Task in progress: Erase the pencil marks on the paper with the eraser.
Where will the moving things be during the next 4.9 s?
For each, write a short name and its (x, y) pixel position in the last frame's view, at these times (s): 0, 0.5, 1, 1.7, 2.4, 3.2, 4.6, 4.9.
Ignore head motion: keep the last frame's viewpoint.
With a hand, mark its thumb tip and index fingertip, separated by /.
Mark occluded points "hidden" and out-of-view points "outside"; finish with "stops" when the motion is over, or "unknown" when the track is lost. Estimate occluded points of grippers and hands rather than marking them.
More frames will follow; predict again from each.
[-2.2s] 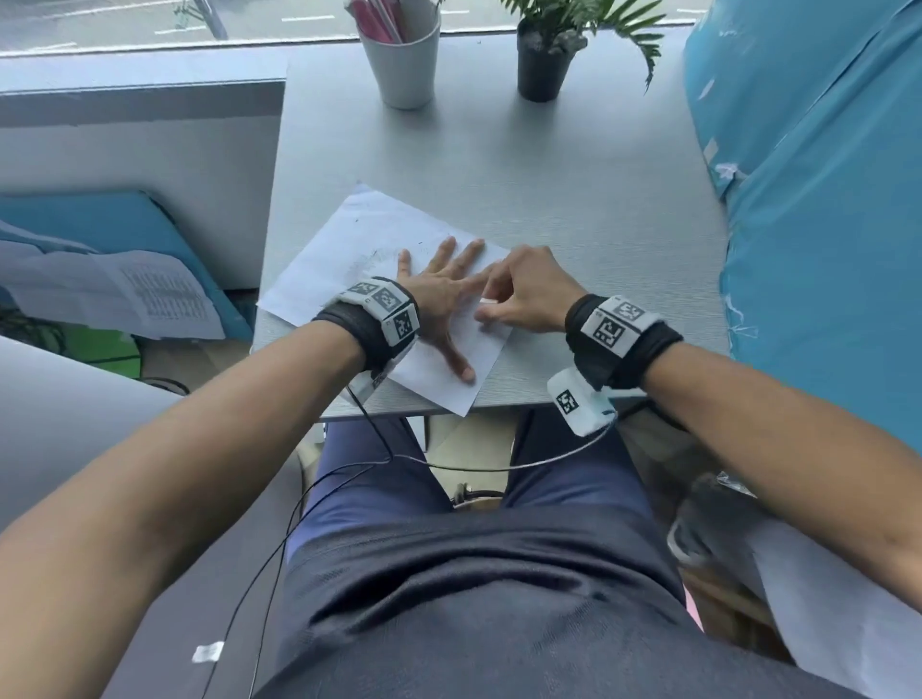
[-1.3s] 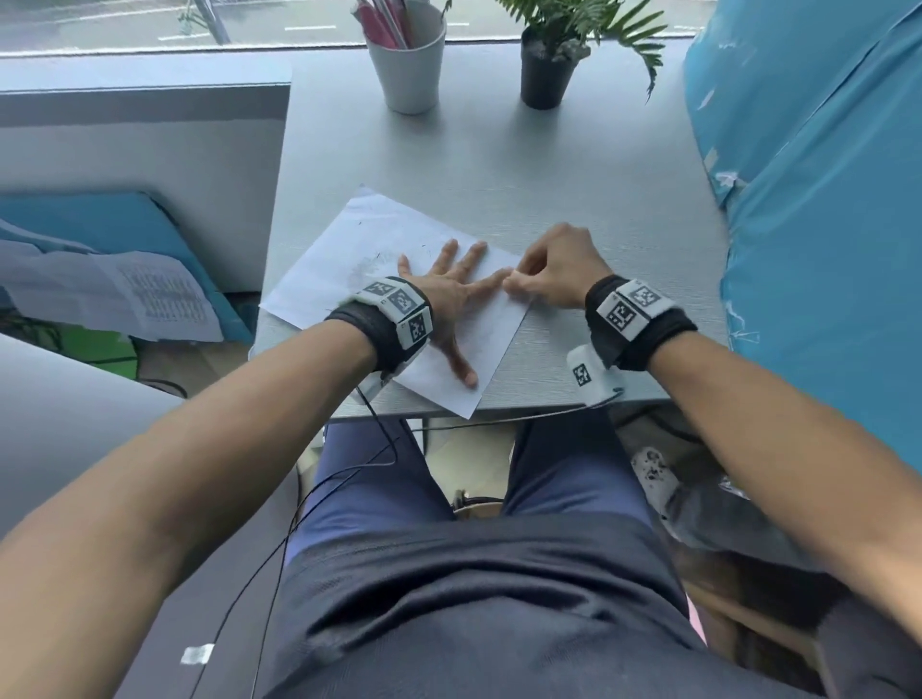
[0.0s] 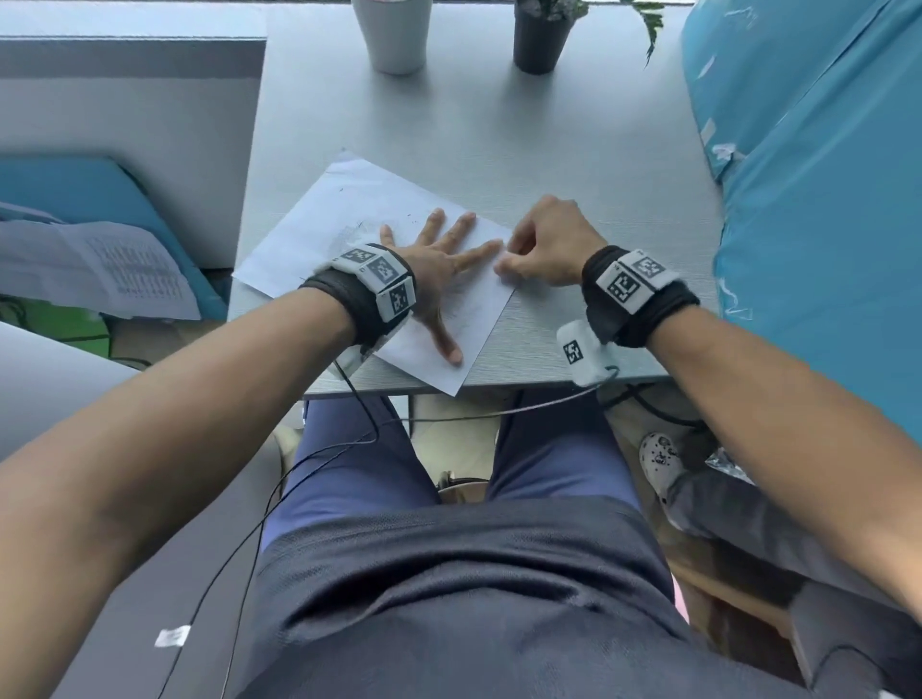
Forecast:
white paper sheet with pencil marks: (386, 268) (384, 268) (385, 267) (384, 267) (384, 267) (407, 246) stops
small white eraser: (503, 258) (471, 304) (471, 308) (469, 294) (494, 252) (495, 258) (466, 291) (456, 307)
right hand: (495, 267)/(507, 266) (467, 316)/(488, 318) (466, 322)/(486, 324) (465, 304)/(480, 310) (486, 260)/(500, 257) (487, 265)/(500, 268) (455, 306)/(469, 309) (454, 316)/(476, 323)

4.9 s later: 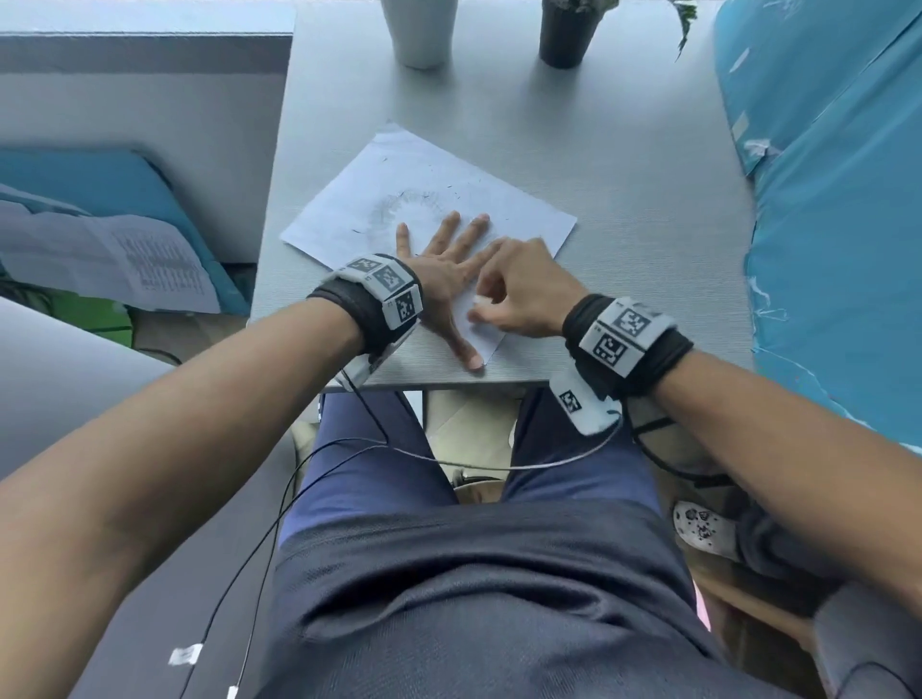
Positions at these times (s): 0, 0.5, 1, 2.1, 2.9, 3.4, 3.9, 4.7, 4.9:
small white eraser: (478, 301) (526, 246) (471, 309) (503, 240) (480, 289) (507, 228) (499, 232) (506, 217) (506, 216)
left hand: (483, 375)/(500, 237) (481, 359)/(504, 246) (483, 367)/(505, 243) (486, 364)/(493, 226) (485, 367)/(495, 227) (481, 366)/(495, 229) (482, 366)/(490, 225) (481, 367)/(487, 226) (463, 336)/(488, 223)
right hand: (476, 311)/(499, 318) (517, 256)/(531, 254) (471, 317)/(489, 321) (499, 253)/(514, 255) (481, 310)/(503, 308) (503, 238)/(519, 243) (497, 241)/(511, 247) (499, 223)/(515, 219) (500, 224)/(515, 221)

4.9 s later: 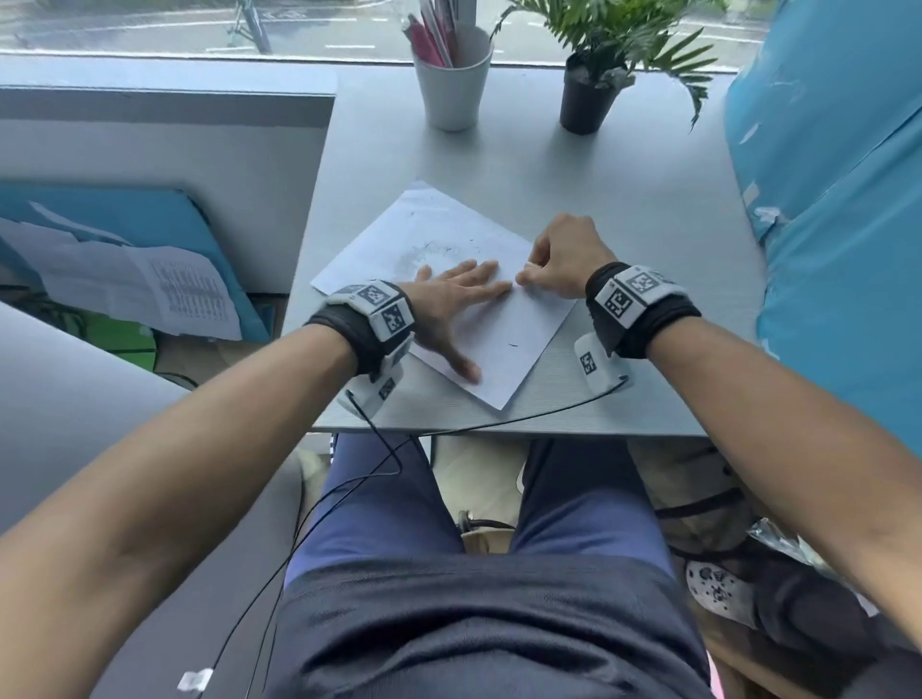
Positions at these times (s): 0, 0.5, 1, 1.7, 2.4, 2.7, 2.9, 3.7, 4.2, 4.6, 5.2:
small white eraser: (524, 270) (479, 332) (501, 297) (478, 327) (490, 322) (541, 274) (540, 277) (539, 280) (529, 292) (517, 269) (504, 281)
left hand: (478, 383)/(506, 275) (467, 385)/(509, 262) (465, 387)/(506, 263) (467, 388)/(506, 261) (470, 389)/(508, 262) (475, 378)/(501, 267) (514, 374)/(540, 310) (470, 352)/(488, 288) (486, 342)/(471, 285) (487, 357)/(508, 262) (488, 357)/(509, 259)
right hand: (518, 277)/(532, 274) (477, 343)/(502, 347) (500, 311)/(521, 316) (484, 346)/(508, 348) (486, 334)/(512, 336) (537, 277)/(552, 284) (535, 276)/(551, 286) (532, 281)/(544, 277) (520, 300)/(527, 293) (512, 275)/(517, 270) (501, 289)/(506, 287)

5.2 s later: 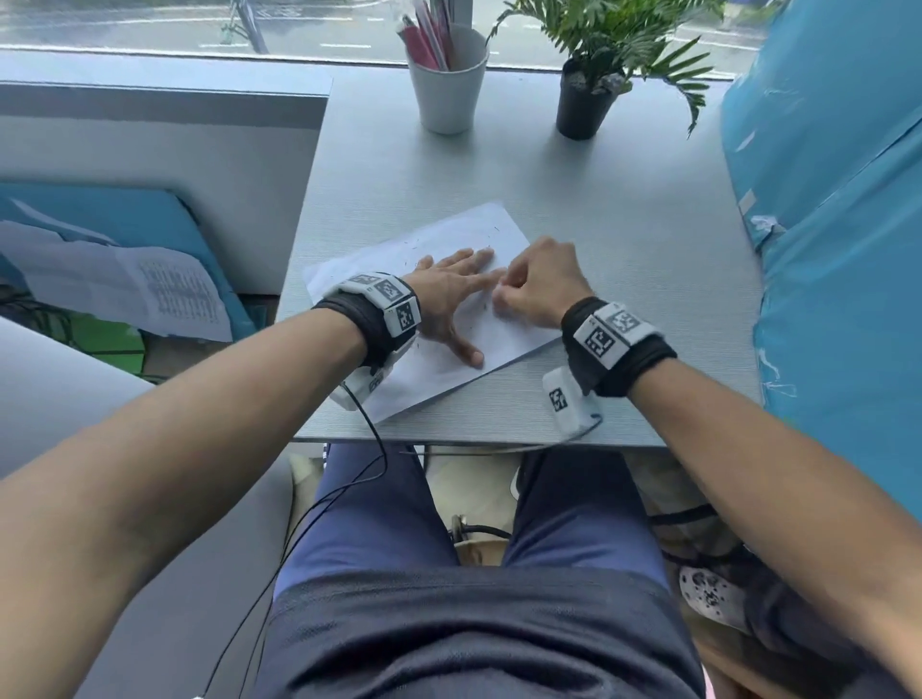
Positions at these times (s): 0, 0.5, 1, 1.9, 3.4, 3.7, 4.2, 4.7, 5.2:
white paper sheet with pencil marks: (435, 306) (438, 307) (440, 306) (433, 310) (433, 307) (434, 308) (454, 318) (448, 329) (449, 333)
small white eraser: (498, 288) (510, 282) (521, 275) (500, 309) (517, 305) (516, 313) (535, 289) (503, 262) (470, 299)
left hand: (482, 366)/(503, 266) (484, 368)/(502, 266) (484, 369)/(502, 266) (477, 374)/(508, 273) (477, 375)/(512, 269) (477, 374)/(515, 269) (483, 358)/(481, 254) stops
right hand: (495, 296)/(500, 295) (505, 291)/(512, 289) (514, 284)/(522, 281) (498, 313)/(507, 310) (515, 309)/(525, 304) (513, 316)/(522, 313) (529, 296)/(531, 291) (500, 269)/(500, 264) (472, 300)/(483, 304)

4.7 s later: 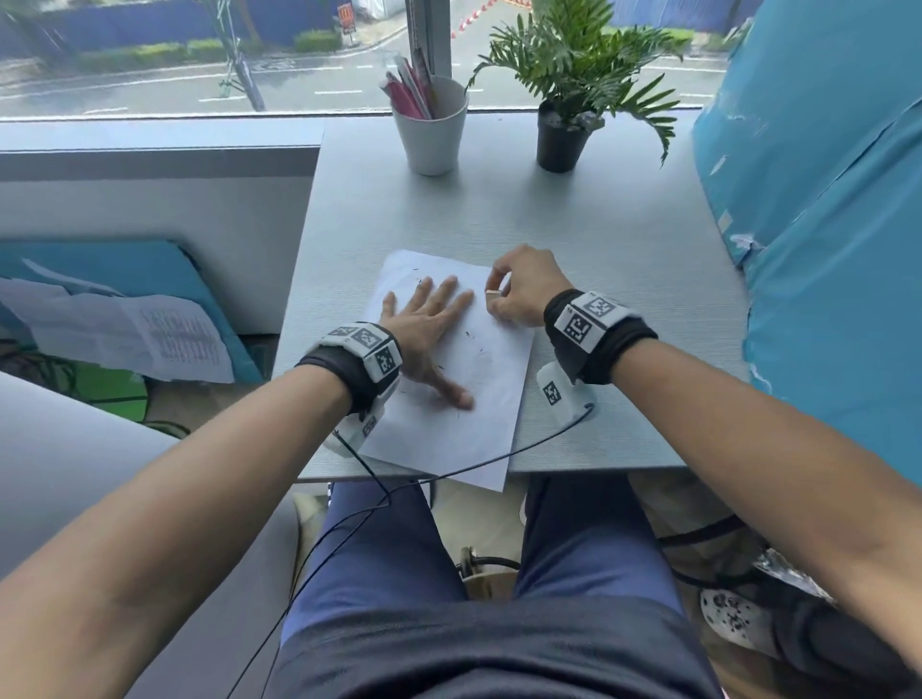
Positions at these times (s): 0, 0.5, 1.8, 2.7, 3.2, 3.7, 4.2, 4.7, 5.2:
small white eraser: (493, 294) (463, 331) (468, 336) (492, 308) (490, 315) (494, 316) (486, 336) (480, 354) (476, 375)
left hand: (471, 405)/(467, 290) (475, 409)/(465, 290) (476, 413)/(476, 292) (473, 416)/(482, 297) stops
right hand: (490, 301)/(490, 296) (465, 332)/(476, 335) (474, 341)/(484, 344) (487, 322)/(494, 324) (485, 326)/(492, 327) (488, 326)/(494, 327) (484, 348)/(491, 348) (480, 357)/(486, 356) (480, 383)/(488, 384)

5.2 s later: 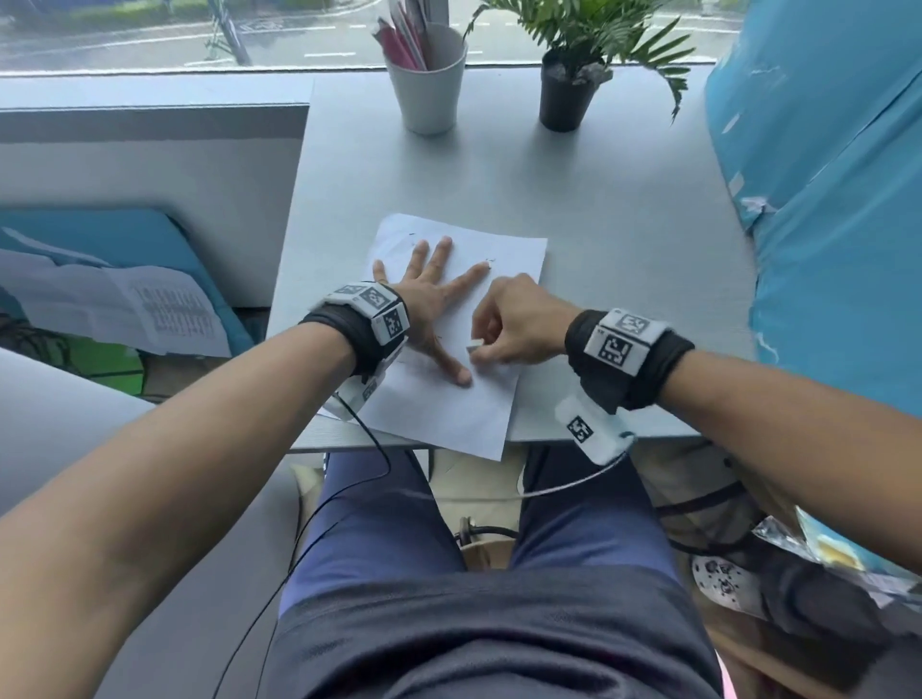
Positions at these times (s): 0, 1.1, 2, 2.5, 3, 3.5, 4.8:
white paper sheet with pencil marks: (438, 331) (439, 328) (437, 328) (437, 302) stops
small white eraser: (475, 343) (495, 297) (494, 318) (496, 266) (488, 267) (450, 334) (482, 275)
left hand: (469, 389)/(483, 261) (469, 387)/(483, 260) (467, 387)/(483, 262) (466, 376)/(484, 269) (476, 384)/(473, 266) (481, 384)/(475, 264) (477, 366)/(469, 263)
right hand: (479, 352)/(487, 353) (493, 310)/(499, 308) (495, 332)/(498, 328) (494, 280)/(500, 276) (484, 278)/(492, 277) (456, 341)/(465, 346) (479, 284)/(486, 285)

